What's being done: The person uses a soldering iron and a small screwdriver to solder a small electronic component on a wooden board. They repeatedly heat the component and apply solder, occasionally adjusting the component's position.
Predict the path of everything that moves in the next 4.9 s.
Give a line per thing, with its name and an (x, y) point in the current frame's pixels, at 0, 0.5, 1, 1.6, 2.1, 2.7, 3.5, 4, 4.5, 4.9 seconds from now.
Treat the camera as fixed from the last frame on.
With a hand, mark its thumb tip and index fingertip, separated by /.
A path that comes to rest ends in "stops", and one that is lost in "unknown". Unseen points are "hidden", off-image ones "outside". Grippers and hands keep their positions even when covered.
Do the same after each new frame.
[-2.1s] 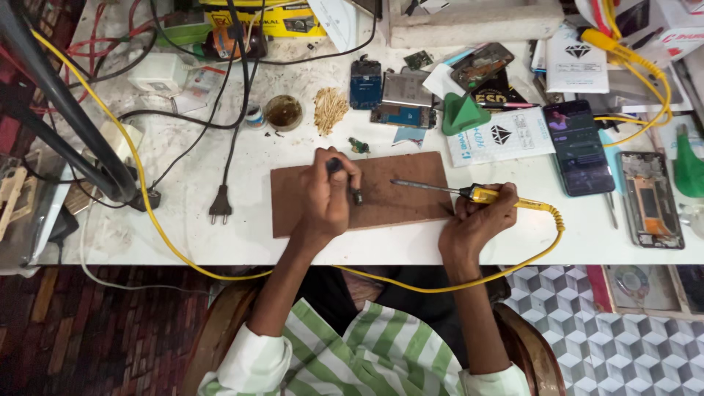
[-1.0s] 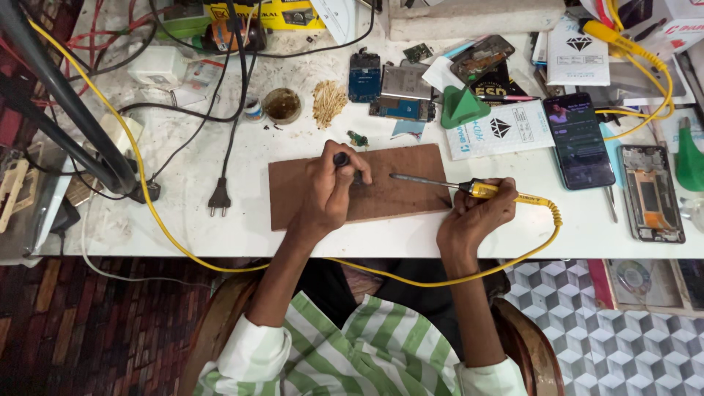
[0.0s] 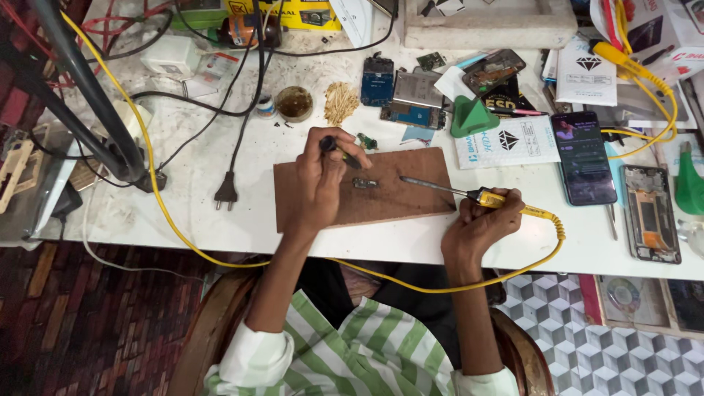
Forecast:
yellow soldering iron: (486, 198) (493, 200) (496, 201) (483, 195) (475, 193) (470, 196) (472, 195) (475, 200) (484, 194) (474, 197)
small black and green screwdriver: (340, 153) (321, 171) (341, 172) (352, 163) (340, 163) (349, 168) stops
left hand: (339, 148)/(351, 143) (317, 162)/(330, 160) (333, 162)/(339, 160) (349, 149)/(350, 153) (337, 144)/(341, 147) (343, 151)/(348, 154) (346, 148)/(350, 152) (342, 152)/(353, 154) (347, 152)/(353, 149) (342, 144)/(349, 150)
right hand: (520, 193)/(497, 198) (523, 197)/(503, 200) (526, 195)/(507, 201) (517, 189)/(493, 197) (509, 184)/(488, 190) (503, 186)/(482, 194) (505, 185)/(487, 194) (506, 191)/(484, 199) (522, 186)/(491, 200) (504, 185)/(482, 198)

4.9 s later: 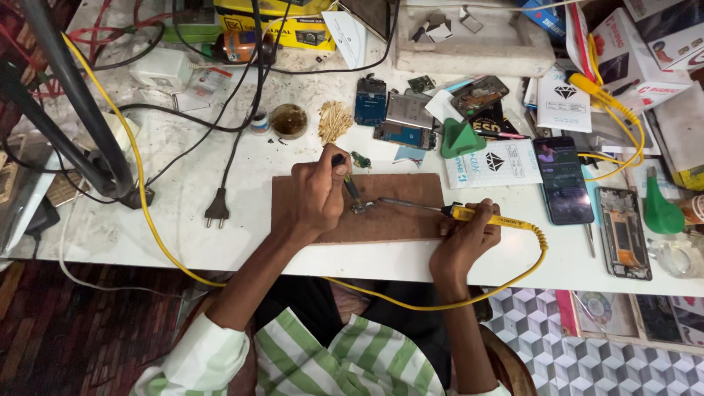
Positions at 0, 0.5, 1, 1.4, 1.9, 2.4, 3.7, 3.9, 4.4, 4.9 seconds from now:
yellow soldering iron: (462, 212) (458, 213) (458, 214) (460, 215) (458, 213) (459, 212) (341, 125) (339, 126) (433, 160) (462, 228)
small black and green screwdriver: (348, 179) (345, 181) (347, 183) (348, 182) (345, 182) (344, 184) (339, 189) (337, 189) (335, 185) (341, 186)
left hand: (340, 159)/(346, 165) (341, 159)/(344, 166) (340, 160)/(343, 168) (342, 160)/(347, 165) (339, 162)/(344, 166) (339, 163)/(343, 168) (333, 173)/(334, 174) (335, 171)/(335, 173) (332, 167)/(334, 171) (337, 167)/(340, 173)
right hand: (490, 202)/(470, 214) (487, 201)/(469, 214) (485, 199)/(468, 214) (489, 203)/(472, 214) (486, 201)/(470, 214) (488, 199)/(469, 211) (343, 134)/(335, 123) (341, 134)/(332, 122) (463, 166)/(442, 160) (494, 223)/(477, 228)

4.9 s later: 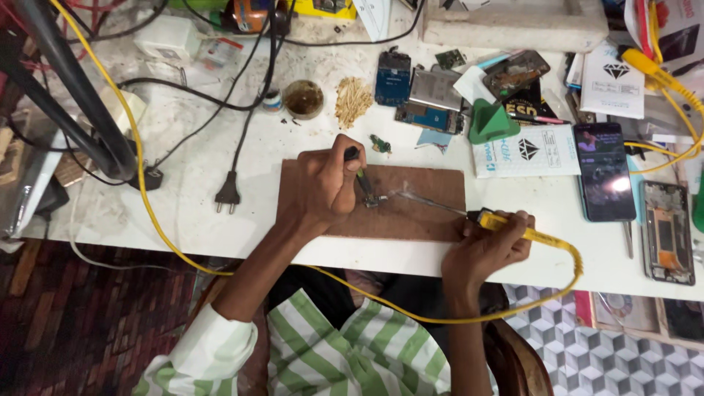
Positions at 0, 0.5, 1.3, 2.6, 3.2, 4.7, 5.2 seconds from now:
yellow soldering iron: (489, 220) (483, 214) (478, 213) (479, 210) (477, 208) (368, 102) (362, 101)
right hand: (527, 217)/(507, 221) (517, 207)/(500, 214) (509, 201)/(493, 212) (511, 201)/(494, 210) (509, 202)/(497, 209) (381, 99)/(370, 92) (368, 113)/(357, 98)

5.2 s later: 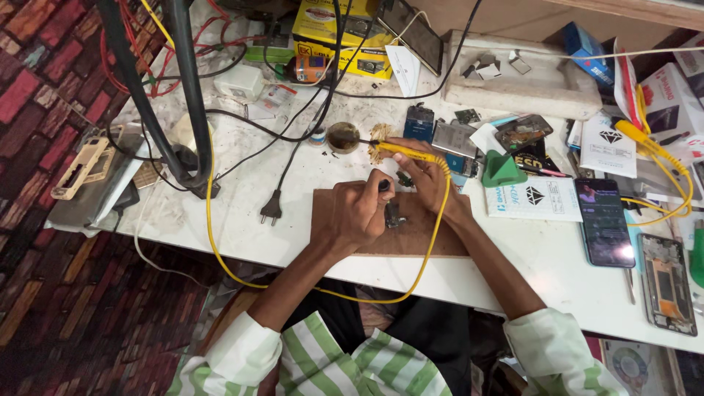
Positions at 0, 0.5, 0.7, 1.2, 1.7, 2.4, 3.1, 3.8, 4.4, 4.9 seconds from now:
yellow soldering iron: (394, 147) (403, 138) (469, 155) (512, 240) (492, 247) (492, 243) (492, 248) (502, 252) (499, 241) (502, 250)
small black and green screwdriver: (388, 204) (387, 205) (387, 202) (391, 203) (388, 200) (389, 197) (392, 196) (387, 199) (378, 189) (379, 191)
left hand: (382, 190)/(386, 190) (384, 191)/(387, 190) (381, 191)/(386, 191) (382, 186)/(389, 182) (382, 183)/(387, 185) (386, 180)/(389, 183) (385, 180)/(391, 176) (380, 184)/(384, 188) (374, 180)/(371, 184) (366, 165)/(377, 182)
right hand: (398, 157)/(389, 144) (422, 145)/(413, 134) (499, 168)/(476, 156) (548, 234)/(524, 238) (527, 240)/(505, 247) (527, 239)/(505, 245) (523, 241)/(503, 250) (536, 265)/(509, 252) (522, 255)/(506, 241) (527, 268)/(511, 249)

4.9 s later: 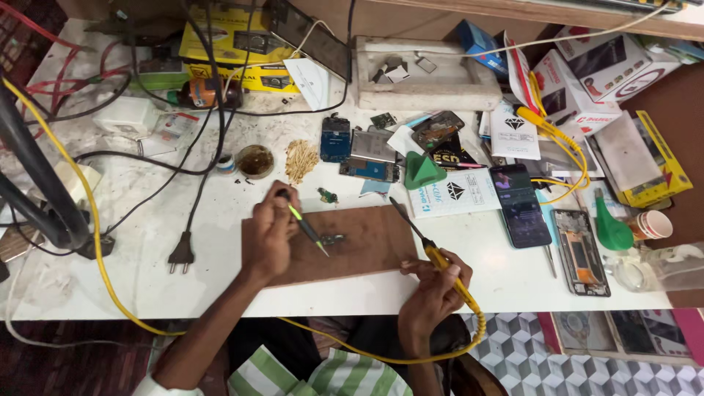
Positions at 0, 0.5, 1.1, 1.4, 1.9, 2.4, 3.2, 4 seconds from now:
yellow soldering iron: (433, 254) (412, 214) (412, 230) (416, 235) (423, 242) (436, 260) (436, 260) (441, 258)
small black and green screwdriver: (300, 219) (306, 225) (316, 229) (320, 228) (307, 219) (319, 223) (315, 222) (328, 230)
left hand: (279, 195)/(298, 208) (286, 204)/(304, 214) (306, 212)/(316, 221) (317, 213)/(318, 216) (297, 201)/(302, 203) (314, 214)/(314, 212) (311, 212)/(311, 212) (321, 225)/(322, 219)
right hand: (457, 268)/(442, 251) (414, 231)/(417, 204) (428, 245)/(420, 225) (438, 249)/(424, 228) (451, 260)/(432, 238) (477, 275)/(447, 261) (476, 268)/(447, 261) (476, 255)/(455, 256)

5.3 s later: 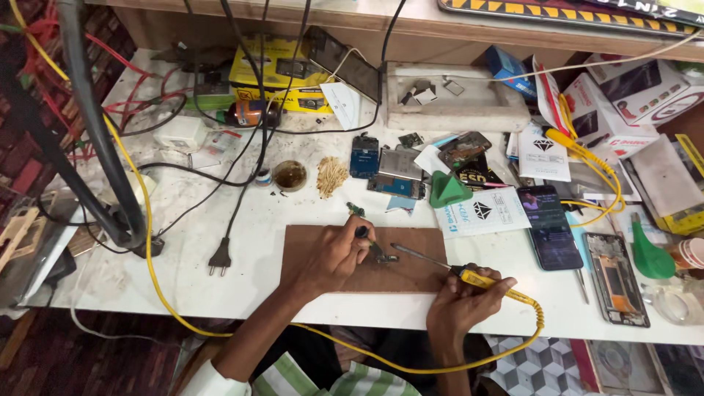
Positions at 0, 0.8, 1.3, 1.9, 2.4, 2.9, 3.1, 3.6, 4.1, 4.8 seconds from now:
yellow soldering iron: (471, 277) (470, 277) (467, 279) (450, 262) (449, 263) (448, 260) (449, 263) (449, 270) (451, 267) (453, 264)
small black and green screwdriver: (372, 244) (350, 236) (345, 230) (350, 238) (352, 238) (353, 235) (352, 237) (350, 233) (355, 238) (349, 240)
left hand: (364, 234)/(370, 233) (349, 232)/(351, 229) (340, 216)/(344, 220) (349, 226)/(349, 225) (352, 226)/(350, 227) (348, 222)/(350, 225) (350, 224)/(351, 224) (352, 231)/(353, 222) (351, 227)/(353, 231) (346, 226)/(347, 231)
right hand: (516, 283)/(485, 274) (514, 285)/(480, 279) (515, 282)/(484, 279) (492, 256)/(463, 262) (487, 257)/(461, 266) (485, 255)/(457, 265) (487, 256)/(461, 265) (447, 261)/(468, 264) (482, 262)/(456, 269) (486, 261)/(456, 263)

